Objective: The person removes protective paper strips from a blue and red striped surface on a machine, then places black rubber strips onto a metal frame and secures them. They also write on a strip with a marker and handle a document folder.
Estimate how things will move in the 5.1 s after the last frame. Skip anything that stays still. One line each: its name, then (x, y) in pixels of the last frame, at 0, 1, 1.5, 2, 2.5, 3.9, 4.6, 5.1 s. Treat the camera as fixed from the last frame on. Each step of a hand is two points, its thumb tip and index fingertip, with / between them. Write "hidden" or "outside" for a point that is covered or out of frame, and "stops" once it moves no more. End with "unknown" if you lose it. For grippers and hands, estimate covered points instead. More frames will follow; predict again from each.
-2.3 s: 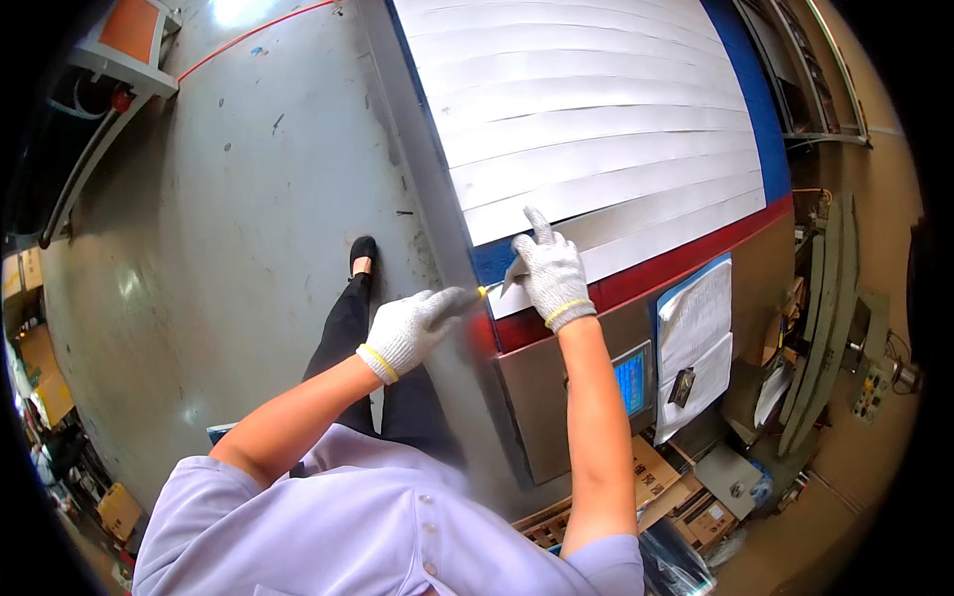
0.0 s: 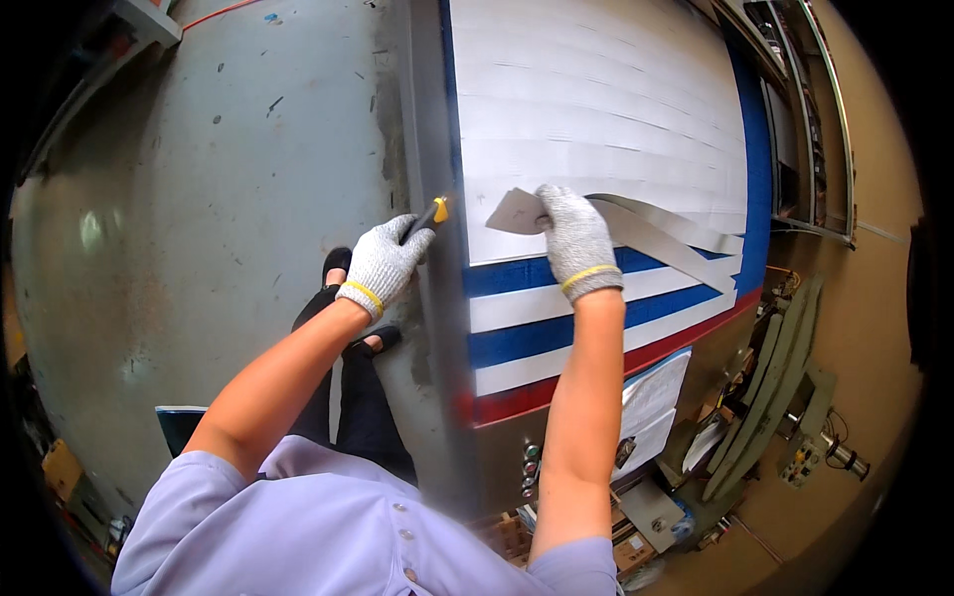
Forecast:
yellow utility knife: (429, 218) (450, 128) (437, 37) outside outside outside outside outside
bundle of black strips with white backing: (634, 223) (625, 149) (645, 90) (687, 14) outside outside outside (843, 98)
left hand: (427, 234)/(423, 229) (435, 154)/(435, 137) (434, 67)/(430, 65) (405, 12)/(402, 23) outside outside outside outside
right hand: (558, 215)/(543, 191) (532, 135)/(519, 113) (562, 69)/(550, 44) (671, 37)/(660, 28) outside outside outside unknown

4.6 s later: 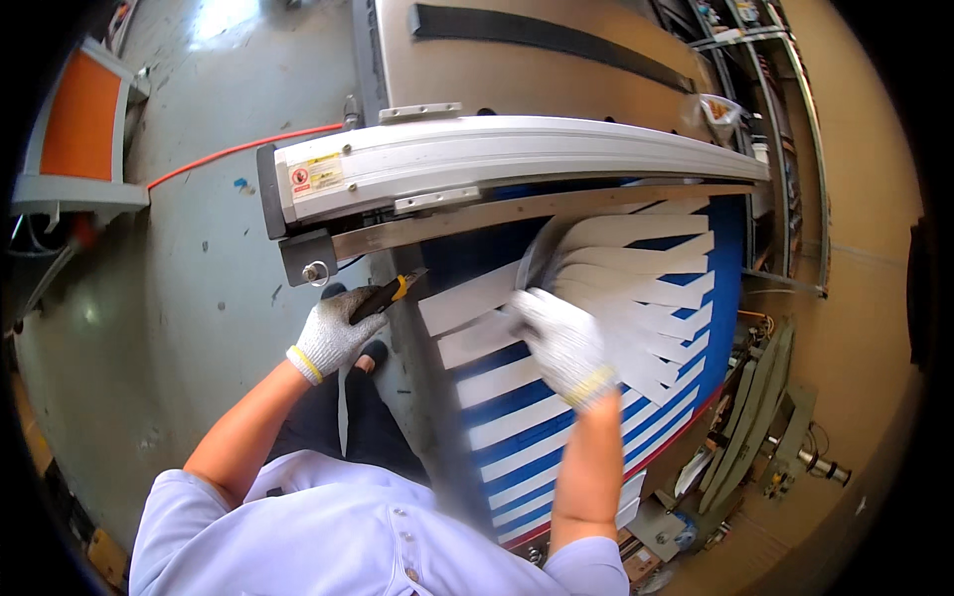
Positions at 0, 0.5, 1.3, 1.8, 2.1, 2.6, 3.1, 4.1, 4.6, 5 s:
yellow utility knife: (388, 294) (513, 299) (492, 304) stops
bundle of black strips with white backing: (611, 283) (713, 453) outside outside (289, 579) (244, 486) (161, 224) outside outside outside
left hand: (384, 319)/(379, 291) (493, 295)/(493, 285) outside outside (277, 594)/outside (202, 508)/(224, 524) (130, 222)/(156, 241) unknown

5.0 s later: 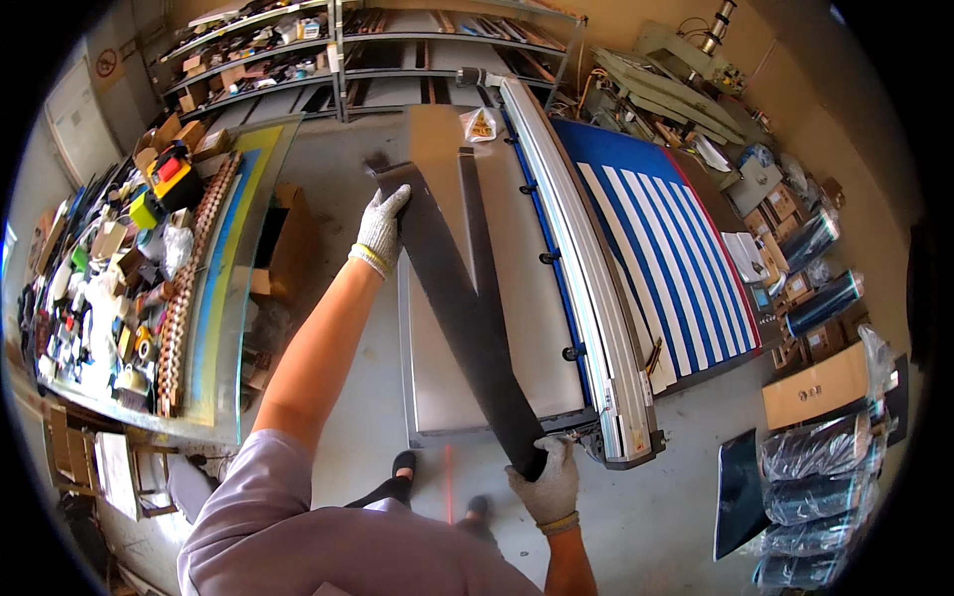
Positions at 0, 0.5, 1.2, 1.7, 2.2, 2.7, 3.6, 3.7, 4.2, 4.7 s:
yellow utility knife: (653, 356) (653, 356) (653, 356) (653, 356) (632, 351) (613, 347) (740, 350) (730, 355) (719, 376) (723, 366)
bundle of black strips with white backing: (465, 320) (444, 335) (446, 284) (454, 262) (454, 262) (454, 262) hidden hidden hidden hidden
bundle of black strips with white backing: (678, 268) (678, 268) (678, 268) (678, 268) (678, 268) (678, 268) (726, 274) (724, 268) (713, 274) (700, 272)
left hand: (407, 193)/(405, 180) (444, 327)/(441, 325) (408, 290)/(407, 284) (519, 328)/(506, 331) (652, 351)/(645, 337) (623, 355)/(614, 349) (747, 351)/(742, 345) (742, 354)/(737, 349) (732, 370)/(723, 370) (737, 367)/(727, 365)
right hand: (511, 471)/(540, 444) (474, 503)/(499, 487) (435, 405)/(463, 386) (592, 524)/(591, 527) (678, 500)/(680, 504) (733, 420)/(734, 423) (742, 330)/(736, 331) (741, 332)/(739, 331) (733, 331)/(731, 331) (727, 324)/(725, 325)

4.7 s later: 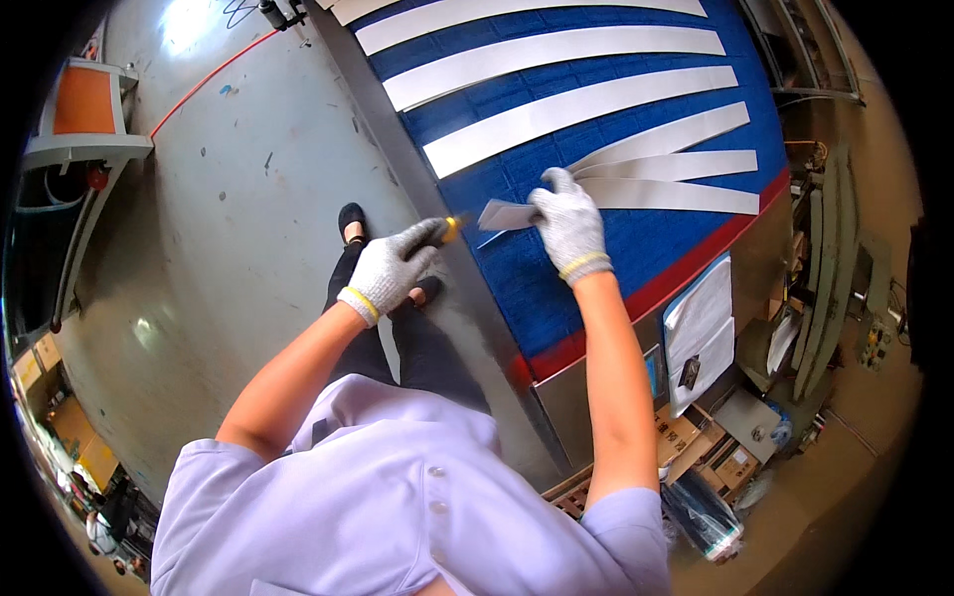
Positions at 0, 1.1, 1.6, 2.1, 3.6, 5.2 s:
yellow utility knife: (440, 231) (376, 111) (313, 53) (302, 28) (596, 346) (602, 353)
bundle of black strips with white backing: (641, 176) (598, 84) (580, 40) (563, 1) (683, 155) (785, 519)
left hand: (432, 252)/(436, 227) (372, 124)/(376, 100) (322, 67)/(327, 55) (309, 46)/(314, 27) (565, 351)/(589, 329) unknown
right hand: (546, 211)/(539, 202) (460, 78)/(447, 71) (444, 43)/(428, 27) (422, 6)/outside (737, 300)/(755, 266) (713, 530)/(767, 536)

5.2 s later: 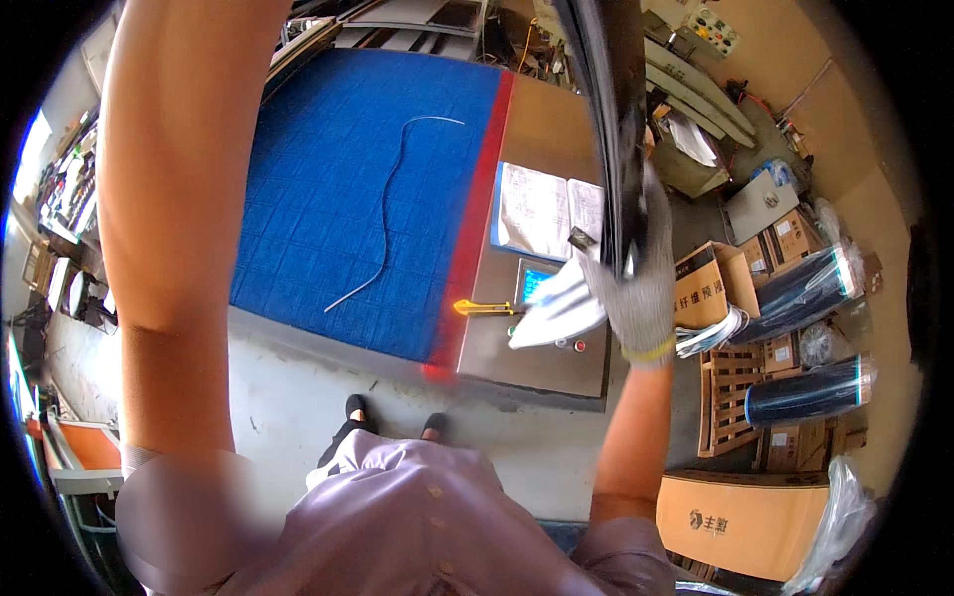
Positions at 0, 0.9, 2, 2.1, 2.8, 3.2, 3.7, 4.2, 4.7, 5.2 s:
bundle of black strips with white backing: (614, 149) (384, 353) (387, 347) (387, 347) (387, 347) (387, 347) (387, 347) (387, 347) (387, 347) (396, 333)
thin offcut strip: (386, 209) (386, 209) (501, 227) (530, 214) (708, 554) (787, 458) (823, 324) (792, 275) hidden hidden
left hand: outside (251, 284)/(257, 274) (325, 315)/(329, 306) (345, 321)/(350, 312) (620, 411)/(622, 406) (620, 357)/(618, 360) (615, 380)/(617, 379) (622, 460)/(616, 459) (614, 531)/(603, 533) (525, 548)/(515, 547)
right hand: (586, 258)/(646, 176) (531, 395)/(537, 360) (540, 255)/(540, 257) (582, 285)/(581, 284) (726, 544)/(727, 543) (783, 455)/(782, 455) (831, 318)/(832, 318) (813, 264)/(812, 260) (686, 356)/(686, 352) (575, 390)/(572, 368)

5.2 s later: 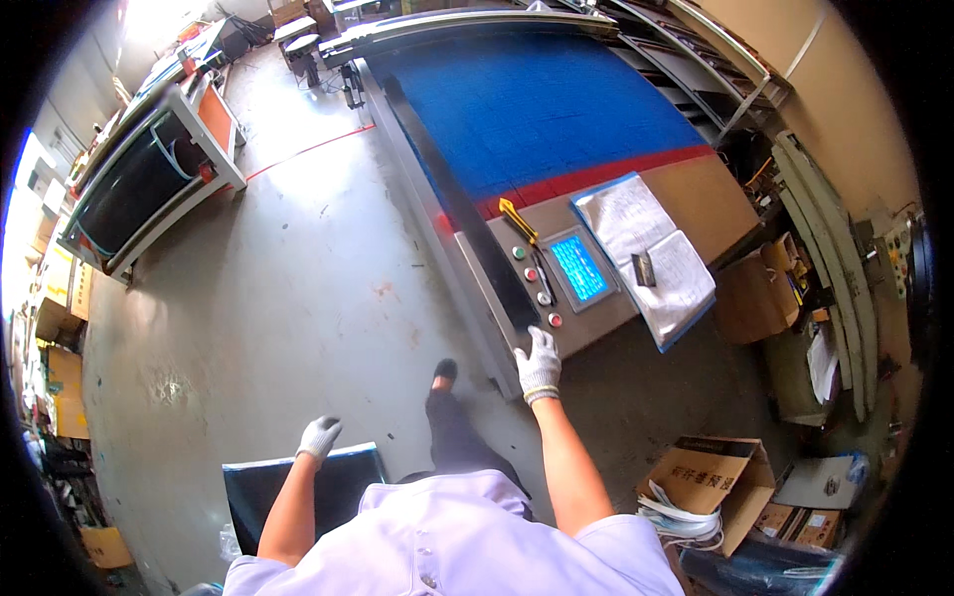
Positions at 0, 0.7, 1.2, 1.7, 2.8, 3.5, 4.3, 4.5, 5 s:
bundle of black strips with white backing: (455, 201) (437, 192) (418, 211) (426, 230) (447, 233) (441, 228) (439, 222) (435, 228) (437, 234)
left hand: (339, 424)/(337, 419) (385, 150)/(382, 152) (395, 93)/(393, 94) (411, 115)/(413, 102) (437, 208)/(462, 193) (422, 213)/(437, 202) (455, 226)/(457, 238) (430, 174)/(442, 181) (370, 76)/(381, 77)
right hand: (518, 352)/(533, 329) (486, 328)/(525, 293) (483, 330)/(518, 308) (478, 300)/(518, 306) (515, 297)/(508, 314) (480, 306)/(512, 292) (479, 291)/(507, 264) (497, 291)/(516, 269) (537, 311)/(564, 288)

